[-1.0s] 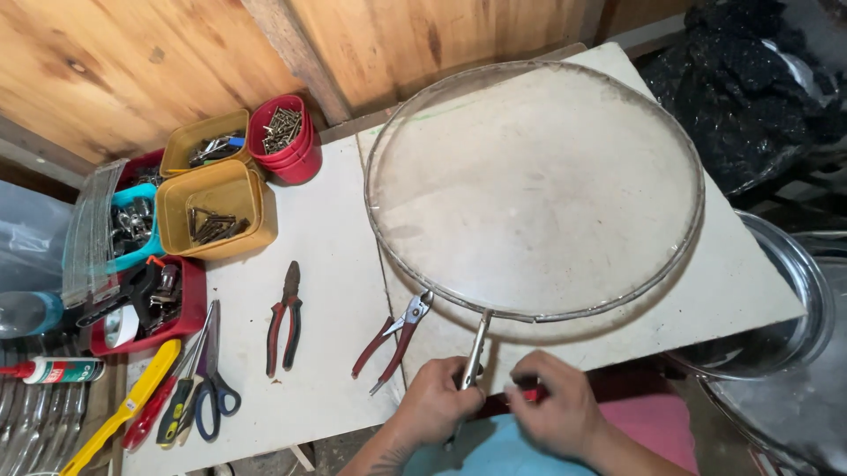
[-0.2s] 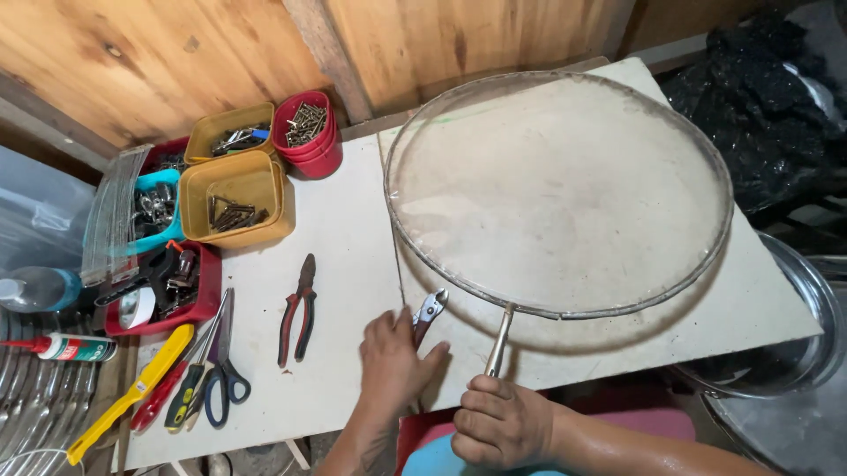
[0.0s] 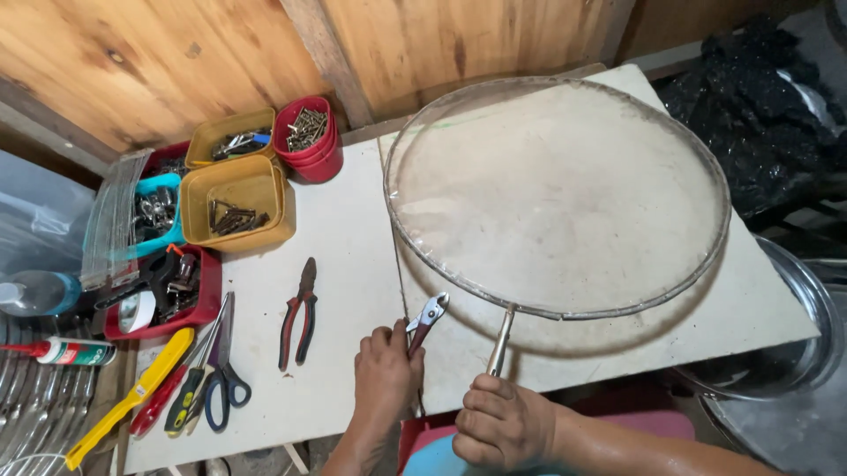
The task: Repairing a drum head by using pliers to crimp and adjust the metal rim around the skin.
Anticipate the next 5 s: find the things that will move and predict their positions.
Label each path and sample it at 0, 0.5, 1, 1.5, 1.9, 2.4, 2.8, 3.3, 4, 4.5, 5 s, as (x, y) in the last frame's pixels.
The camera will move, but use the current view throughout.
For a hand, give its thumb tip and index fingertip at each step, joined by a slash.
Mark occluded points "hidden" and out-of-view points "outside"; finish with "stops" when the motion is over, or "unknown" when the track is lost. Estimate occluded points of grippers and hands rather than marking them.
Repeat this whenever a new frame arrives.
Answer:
silver locking pliers: (494, 372) (489, 372) (481, 379) (475, 380) (480, 376) (473, 374) (466, 372) (462, 369) (464, 377) (473, 375) (491, 370)
red-handled slip-joint pliers with silver jaws: (417, 333) (447, 348) (456, 351) (452, 355) (463, 352) (441, 348) (416, 341) stops
left hand: (421, 352)/(401, 320) (450, 375)/(457, 372) (453, 381)/(468, 366) (446, 386)/(447, 393) (458, 389)/(462, 390) (444, 369)/(449, 380) (427, 365)/(413, 335) (474, 385)/(479, 387) (469, 406)/(472, 393) (476, 413)/(482, 395) (492, 399)/(498, 391)
right hand: (463, 435)/(464, 440) (457, 435)/(454, 440) (448, 440)/(451, 447) (440, 425)/(439, 435) (446, 432)/(448, 439) (444, 428)/(443, 430) (434, 422)/(425, 425) (458, 441)/(472, 409) (534, 307)/(523, 340) (528, 310)/(522, 339) (527, 309)/(530, 343)

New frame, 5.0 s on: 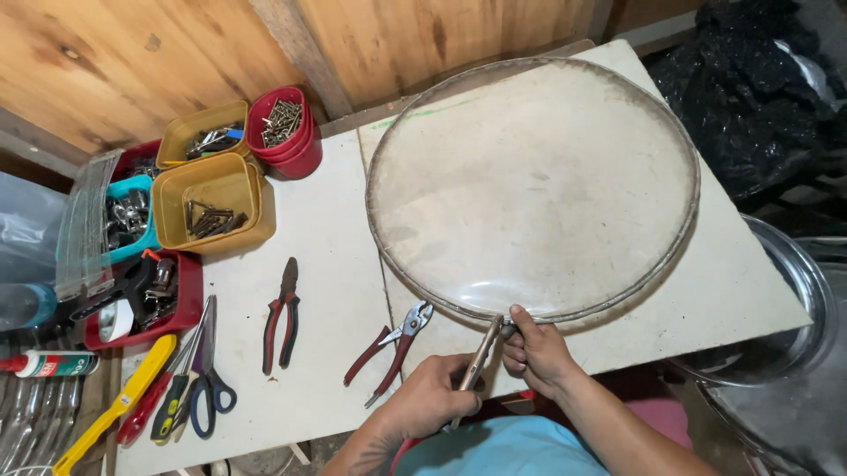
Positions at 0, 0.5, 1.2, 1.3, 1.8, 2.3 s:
silver locking pliers: (471, 373) (476, 374) (481, 374) (482, 374) (480, 376) (376, 352)
left hand: (472, 403)/(478, 393) (479, 398)/(479, 394) (490, 390)/(497, 389) (489, 390)/(492, 390) (489, 392)/(498, 387) (383, 381)/(399, 362)

